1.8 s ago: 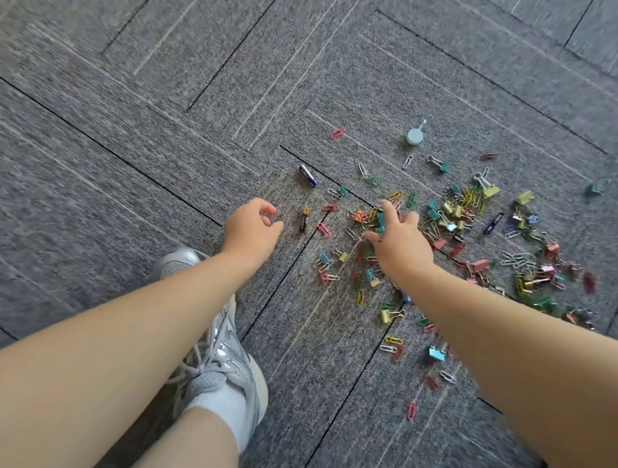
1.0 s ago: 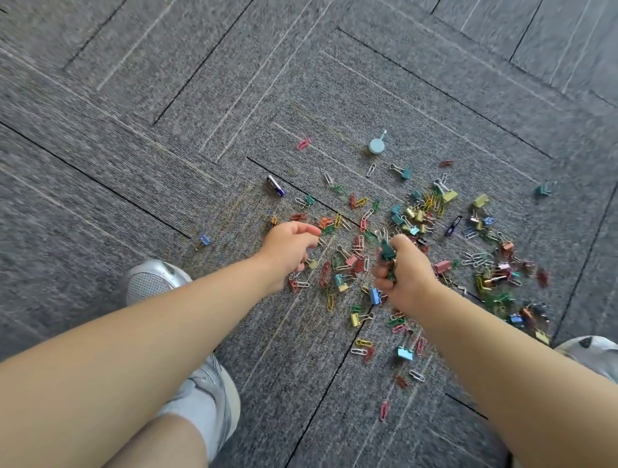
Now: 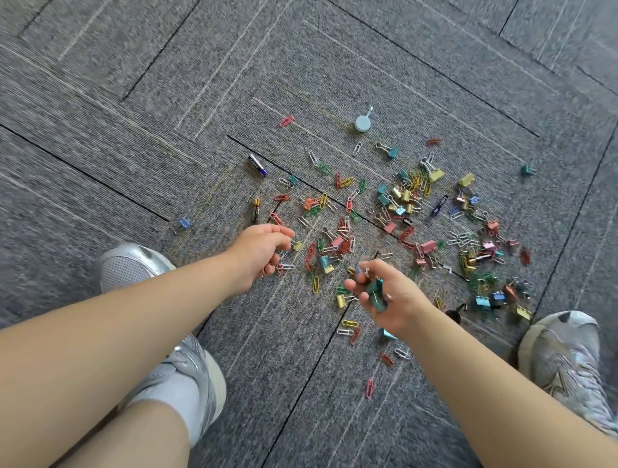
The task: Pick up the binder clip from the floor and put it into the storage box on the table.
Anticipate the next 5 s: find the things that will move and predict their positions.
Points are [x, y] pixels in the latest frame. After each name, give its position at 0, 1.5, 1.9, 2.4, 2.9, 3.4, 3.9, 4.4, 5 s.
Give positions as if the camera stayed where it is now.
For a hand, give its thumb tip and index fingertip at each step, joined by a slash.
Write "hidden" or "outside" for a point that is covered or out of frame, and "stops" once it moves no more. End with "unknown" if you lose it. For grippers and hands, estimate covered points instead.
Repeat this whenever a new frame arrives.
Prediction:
bunch of small teal and pink binder clips: hidden [341, 233] [342, 202] [308, 204] [313, 210] hidden hidden hidden hidden
left hand: [285, 244]/[293, 238] [340, 214]/[339, 235] [348, 185]/[352, 196] [306, 192]/[318, 195] [318, 187]/[323, 199] [283, 188]/[298, 200] [285, 193]/[298, 208] unknown
right hand: [356, 265]/[361, 273] [394, 191]/[402, 191] [386, 149]/[395, 146] [356, 125]/[361, 113] [402, 196]/[394, 188] [319, 235]/[342, 199] [351, 255]/[343, 244] unknown

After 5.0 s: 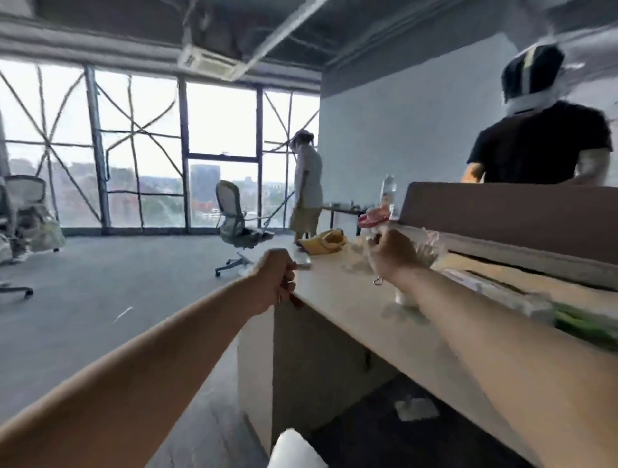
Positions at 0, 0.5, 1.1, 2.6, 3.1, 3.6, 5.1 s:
bunch of teal binder clips: [377, 241] [556, 258] [545, 283] [548, 283] [526, 286] [522, 285] [505, 283]
bunch of small teal and pink binder clips: hidden [411, 288] [501, 299] hidden hidden hidden hidden
left hand: [288, 267]/[291, 267] [420, 272]/[430, 271] [515, 276]/[519, 273] [522, 302]/[512, 289] [497, 267]/[500, 286] [483, 257]/[491, 276] [472, 256]/[484, 275]
right hand: [370, 232]/[374, 232] [545, 257]/[545, 267] [550, 274]/[541, 282] [554, 271]/[553, 275] [502, 282]/[506, 291] [492, 290]/[498, 295] [482, 268]/[484, 277]

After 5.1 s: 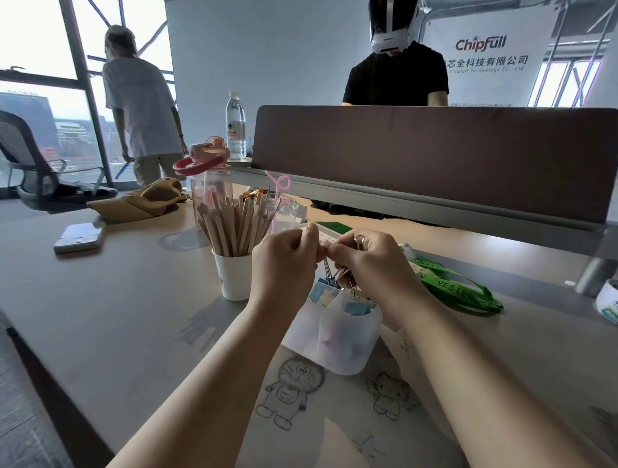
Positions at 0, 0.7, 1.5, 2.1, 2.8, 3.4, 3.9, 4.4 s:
bunch of teal binder clips: [351, 272] [363, 308] [363, 308] hidden hidden hidden hidden hidden
left hand: [309, 220]/[325, 253] [310, 221]/[326, 255] outside unknown
right hand: [324, 240]/[327, 253] [322, 258]/[324, 261] [77, 274]/[91, 286] outside outside outside outside outside

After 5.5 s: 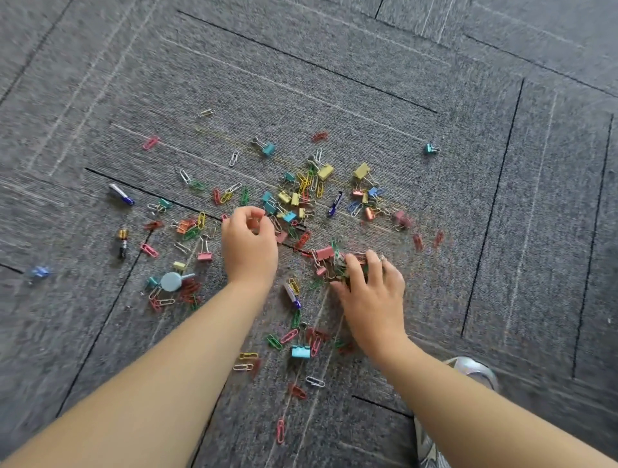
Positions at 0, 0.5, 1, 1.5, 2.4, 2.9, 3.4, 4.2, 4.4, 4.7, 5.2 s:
handful of yellow and assorted binder clips: hidden [300, 226] [296, 218] [259, 215] hidden hidden hidden hidden hidden hidden hidden
left hand: [261, 214]/[264, 212] [317, 238]/[303, 213] [300, 214]/[296, 208] [268, 211]/[263, 208] unknown
right hand: [337, 285]/[353, 254] [346, 271]/[350, 260] [325, 187]/[337, 162] [303, 256]/[311, 251] unknown

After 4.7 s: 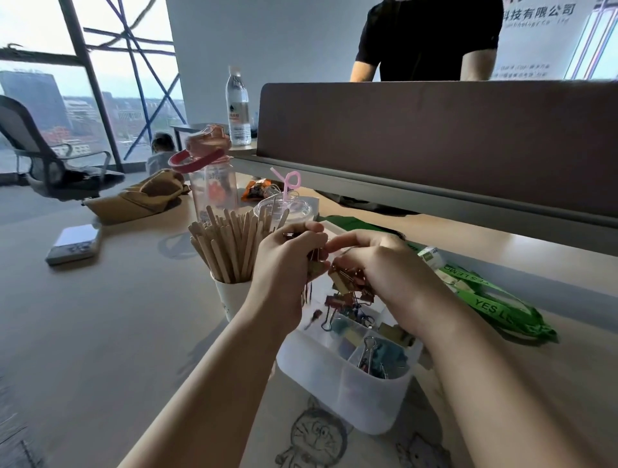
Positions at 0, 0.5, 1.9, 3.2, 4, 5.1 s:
left hand: [326, 241]/[329, 233] [304, 215]/[332, 234] outside outside outside outside
right hand: [339, 256]/[320, 251] [334, 247]/[323, 258] outside outside outside outside

